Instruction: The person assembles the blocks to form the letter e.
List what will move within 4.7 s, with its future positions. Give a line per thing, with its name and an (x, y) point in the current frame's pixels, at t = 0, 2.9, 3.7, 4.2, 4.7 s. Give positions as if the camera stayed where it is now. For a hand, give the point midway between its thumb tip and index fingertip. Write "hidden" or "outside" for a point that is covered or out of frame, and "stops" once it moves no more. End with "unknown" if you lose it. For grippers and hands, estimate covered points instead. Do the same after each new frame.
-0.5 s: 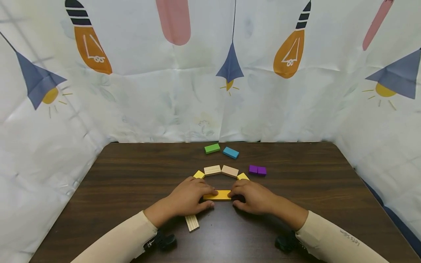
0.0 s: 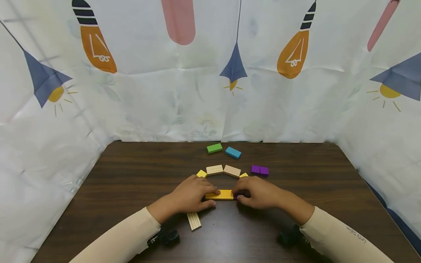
blue rectangular block: (234, 153) (235, 161) (232, 182) (230, 196) (224, 211)
right hand: (225, 198) (229, 164) (227, 188) (224, 202) (218, 217)

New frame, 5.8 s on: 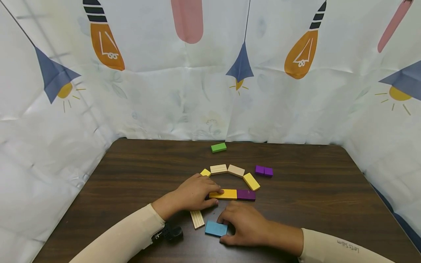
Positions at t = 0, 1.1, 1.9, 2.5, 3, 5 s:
right hand: (210, 236) (207, 242) (208, 231) (216, 182) (213, 163) unknown

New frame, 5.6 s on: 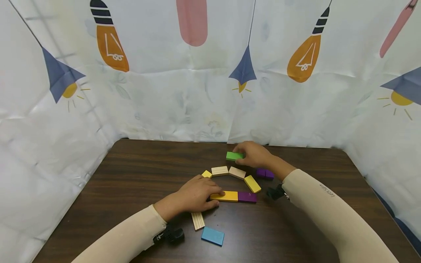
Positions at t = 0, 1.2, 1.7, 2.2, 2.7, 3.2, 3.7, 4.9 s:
green rectangular block: (234, 156) (242, 188) (245, 201) (244, 212) (241, 222) (239, 232) (238, 236) (236, 237)
right hand: (225, 159) (233, 192) (236, 204) (236, 216) (232, 227) (229, 237) (228, 241) (228, 240)

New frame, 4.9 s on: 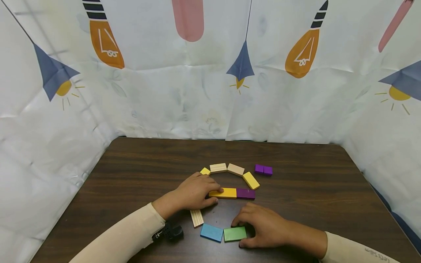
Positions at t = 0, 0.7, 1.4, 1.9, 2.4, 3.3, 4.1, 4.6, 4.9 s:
small purple square block: (259, 169) (259, 169) (259, 169) (259, 169) (259, 168) (262, 178) (259, 193) (256, 205) (254, 211)
right hand: (226, 237) (239, 197) (248, 174) (250, 171) (250, 171) (254, 181) (251, 196) (248, 208) (246, 214)

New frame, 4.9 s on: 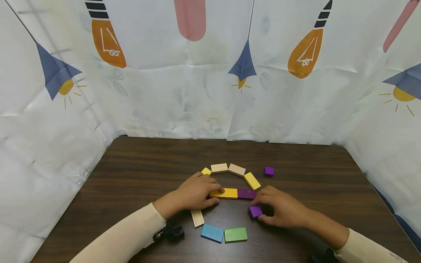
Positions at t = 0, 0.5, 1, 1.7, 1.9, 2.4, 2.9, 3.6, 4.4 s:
small purple square block: (255, 212) (253, 219) (253, 225) (252, 230) stops
right hand: (247, 215) (244, 222) (242, 228) (242, 234) (241, 235) (244, 224) (253, 193) (260, 176) unknown

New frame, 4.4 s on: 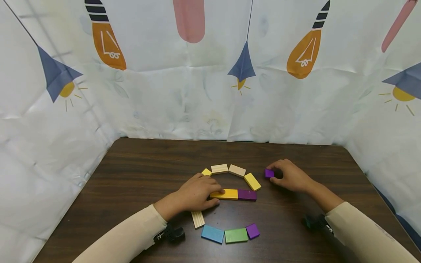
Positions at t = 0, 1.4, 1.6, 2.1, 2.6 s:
small purple square block: hidden (264, 204) (263, 208) (262, 217) hidden

